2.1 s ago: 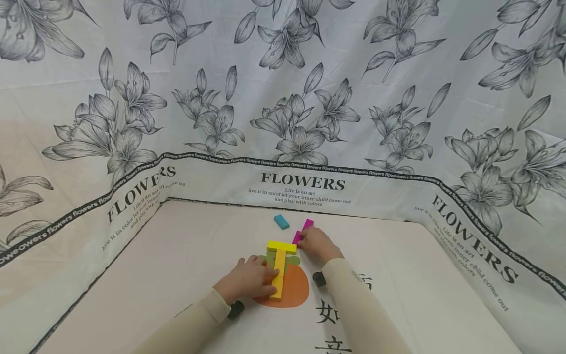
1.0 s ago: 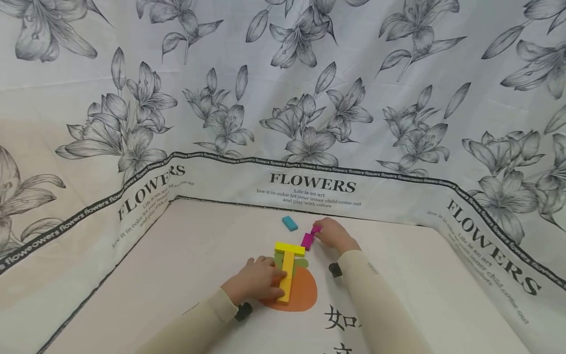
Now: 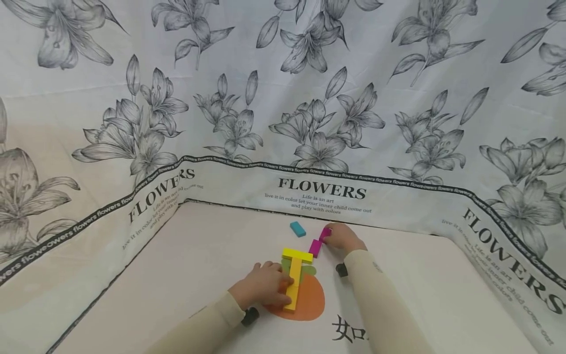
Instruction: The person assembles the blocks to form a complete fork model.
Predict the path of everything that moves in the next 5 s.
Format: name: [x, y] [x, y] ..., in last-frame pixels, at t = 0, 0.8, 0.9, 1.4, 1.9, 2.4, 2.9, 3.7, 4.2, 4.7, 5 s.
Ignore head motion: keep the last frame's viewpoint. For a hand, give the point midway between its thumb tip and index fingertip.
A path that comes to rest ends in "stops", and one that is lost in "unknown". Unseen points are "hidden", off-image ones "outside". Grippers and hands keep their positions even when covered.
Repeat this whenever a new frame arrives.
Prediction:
magenta rectangular block: [325, 234] [326, 236] [326, 236] [328, 234] [323, 234] [316, 236] [310, 237] [303, 242] stops
right hand: [332, 235] [333, 236] [333, 237] [334, 237] [331, 235] [324, 236] [318, 236] [310, 241] stops

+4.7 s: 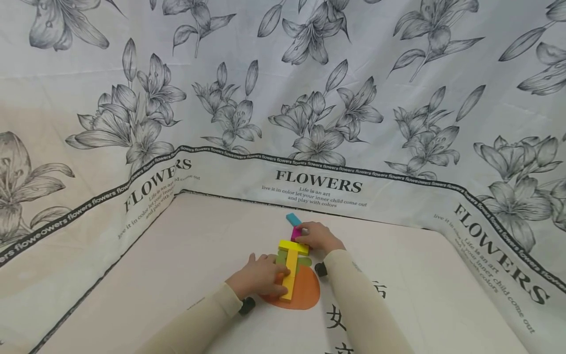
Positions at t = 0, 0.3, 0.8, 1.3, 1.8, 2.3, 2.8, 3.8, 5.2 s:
right hand: [303, 233] [305, 233] [304, 235] [303, 235] [304, 236] [304, 236] [305, 236] [311, 227] [306, 222]

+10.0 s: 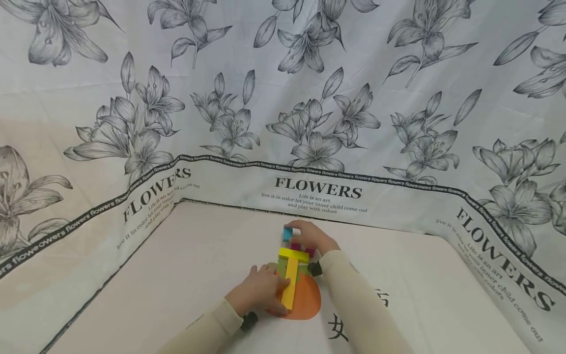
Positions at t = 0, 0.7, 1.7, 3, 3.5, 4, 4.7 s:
right hand: [296, 232] [292, 237] [289, 239] [289, 240] [296, 238] [310, 237] [328, 237]

